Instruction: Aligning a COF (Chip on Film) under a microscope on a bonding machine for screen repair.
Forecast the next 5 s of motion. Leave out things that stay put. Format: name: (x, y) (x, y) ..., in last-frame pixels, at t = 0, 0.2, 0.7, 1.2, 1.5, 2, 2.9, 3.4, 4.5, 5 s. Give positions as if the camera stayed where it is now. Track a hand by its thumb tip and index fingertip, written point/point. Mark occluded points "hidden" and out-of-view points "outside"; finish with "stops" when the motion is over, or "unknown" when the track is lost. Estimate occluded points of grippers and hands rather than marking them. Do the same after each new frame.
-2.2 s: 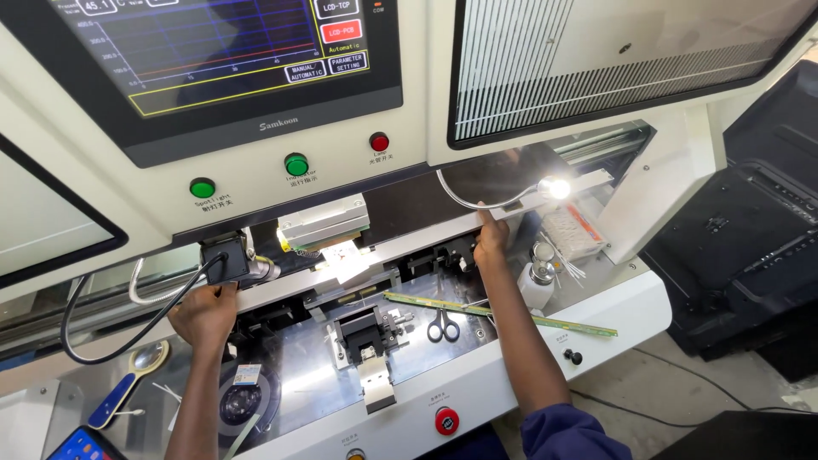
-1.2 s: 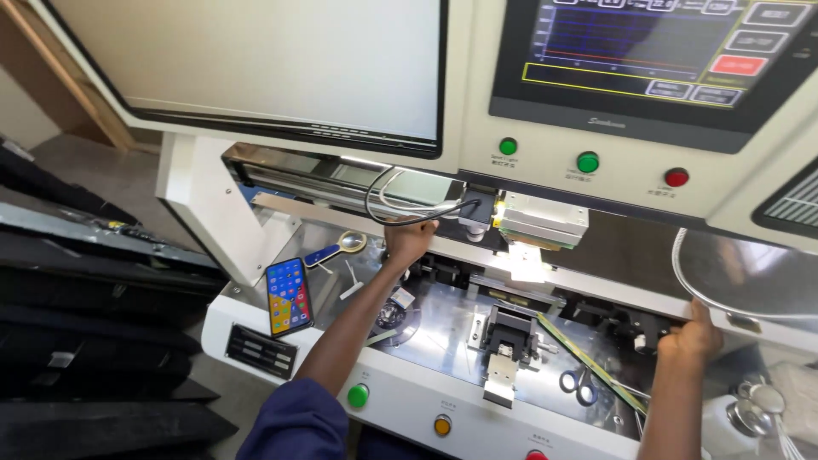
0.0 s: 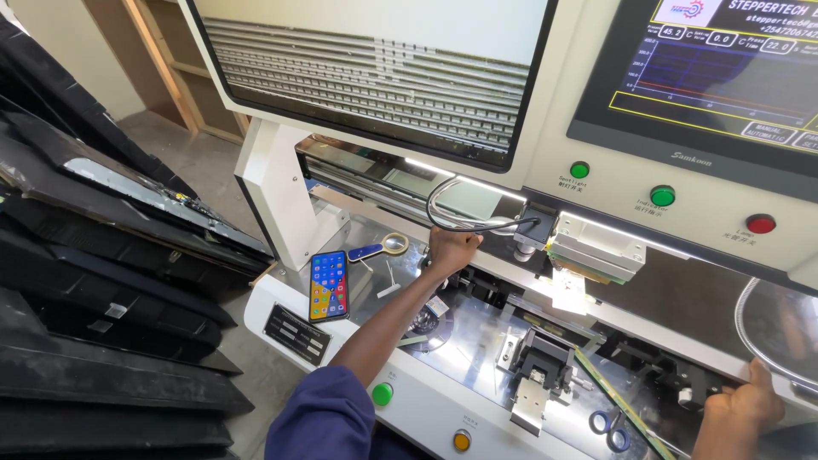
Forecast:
right hand: (759, 358)/(759, 374) (758, 357)/(761, 374) (755, 358)/(763, 368) (757, 355)/(760, 369) (765, 353)/(761, 370) (776, 349)/(766, 370) (749, 353)/(756, 364) (750, 354)/(757, 366) (752, 354)/(768, 358) (769, 346)/(762, 364)

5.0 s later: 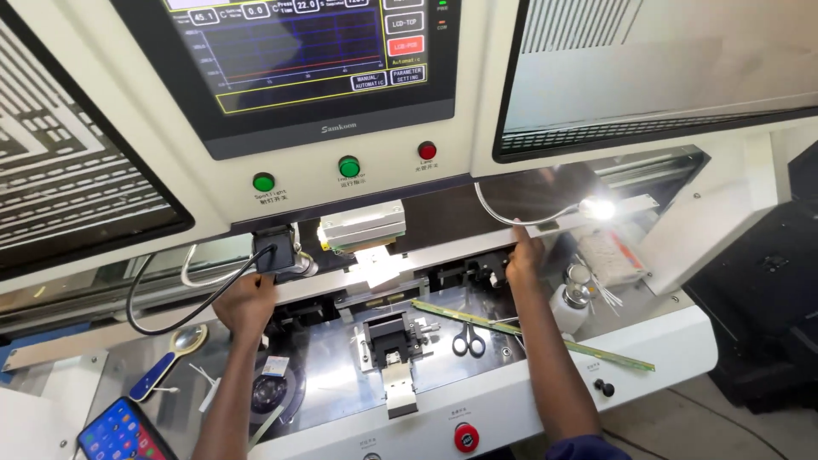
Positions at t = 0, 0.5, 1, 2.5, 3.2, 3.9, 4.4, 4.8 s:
right hand: (514, 216)/(519, 228) (514, 215)/(521, 231) (514, 215)/(519, 230) (514, 218)/(517, 225) (513, 215)/(517, 224) (516, 223)/(518, 233) (508, 234)/(503, 251) (512, 235)/(508, 258)

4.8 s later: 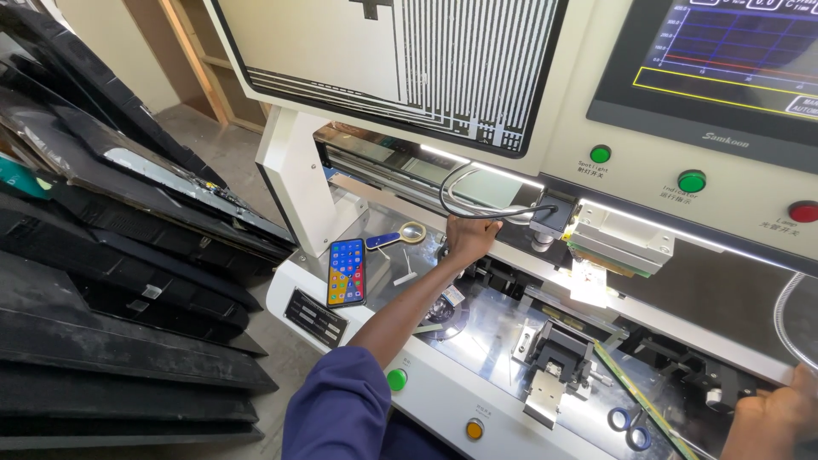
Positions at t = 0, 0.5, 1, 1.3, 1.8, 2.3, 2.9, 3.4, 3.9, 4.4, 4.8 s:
left hand: (502, 219)/(482, 241) (502, 219)/(482, 240) (501, 219)/(482, 240) (502, 219)/(482, 241) (501, 219)/(484, 241) (502, 219)/(484, 242) (502, 219)/(482, 241) (502, 220)/(484, 242) (503, 223)/(498, 234) (501, 224)/(488, 243) (503, 222)/(488, 243)
right hand: (804, 367)/(773, 386) (810, 361)/(797, 365) (808, 361)/(800, 368) (808, 360)/(802, 368) (810, 363)/(798, 375) (810, 360)/(802, 372) (808, 362)/(803, 375) (809, 362)/(805, 375) (812, 363)/(817, 377) outside/(814, 380) outside

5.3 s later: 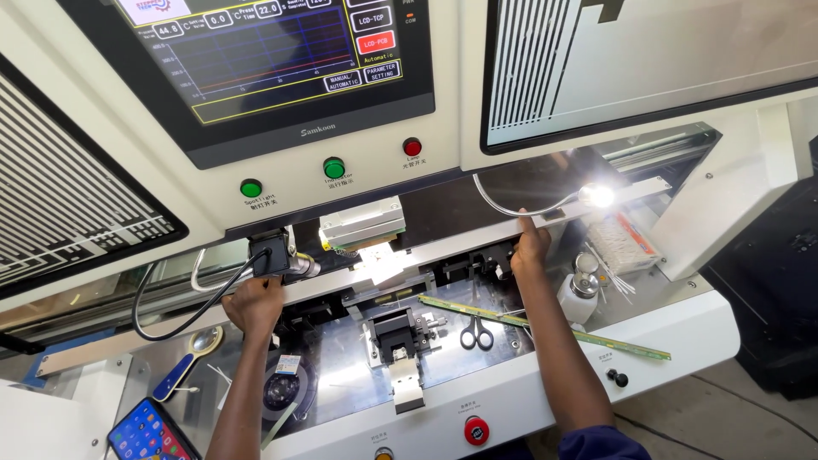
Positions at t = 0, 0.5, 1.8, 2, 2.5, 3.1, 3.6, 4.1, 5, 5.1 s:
silver gooseneck lamp: (593, 194) (593, 194) (492, 195) stops
right hand: (520, 207)/(525, 224) (526, 210)/(528, 220) (511, 215)/(492, 216) (522, 230)/(520, 231) (524, 214)/(528, 220) (517, 211)/(523, 220) (517, 213)/(525, 228) (515, 210)/(522, 222) stops

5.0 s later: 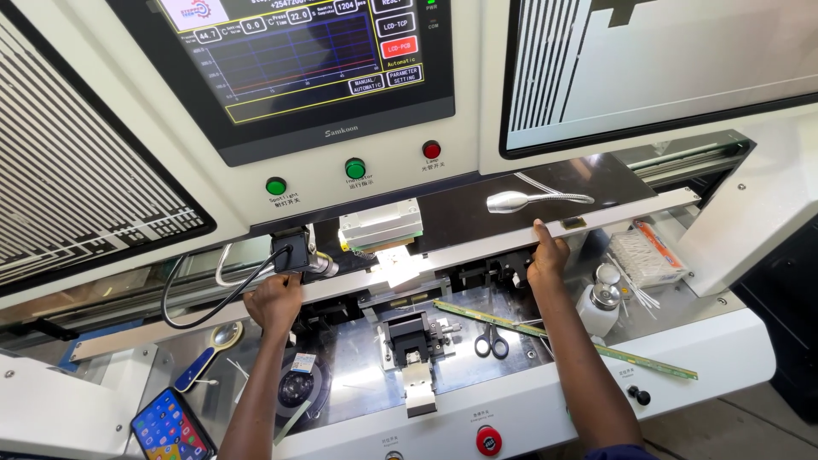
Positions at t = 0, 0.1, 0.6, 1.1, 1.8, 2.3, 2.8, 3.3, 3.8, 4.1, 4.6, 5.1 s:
large dark LCD panel with silver edge strip: (455, 227) (455, 227) (455, 228) (455, 227) (455, 227) (454, 228) (454, 228) (454, 228) (455, 235) (448, 241) (447, 245) (457, 237)
right hand: (537, 222)/(542, 229) (537, 224)/(542, 230) (537, 224)/(542, 231) (535, 220)/(541, 232) (535, 220)/(541, 231) (536, 222)/(541, 230) (535, 221)/(541, 231) (532, 219)/(539, 228) (530, 217)/(535, 229) (533, 228)/(536, 238) (529, 233)/(517, 233) (533, 223)/(542, 228)

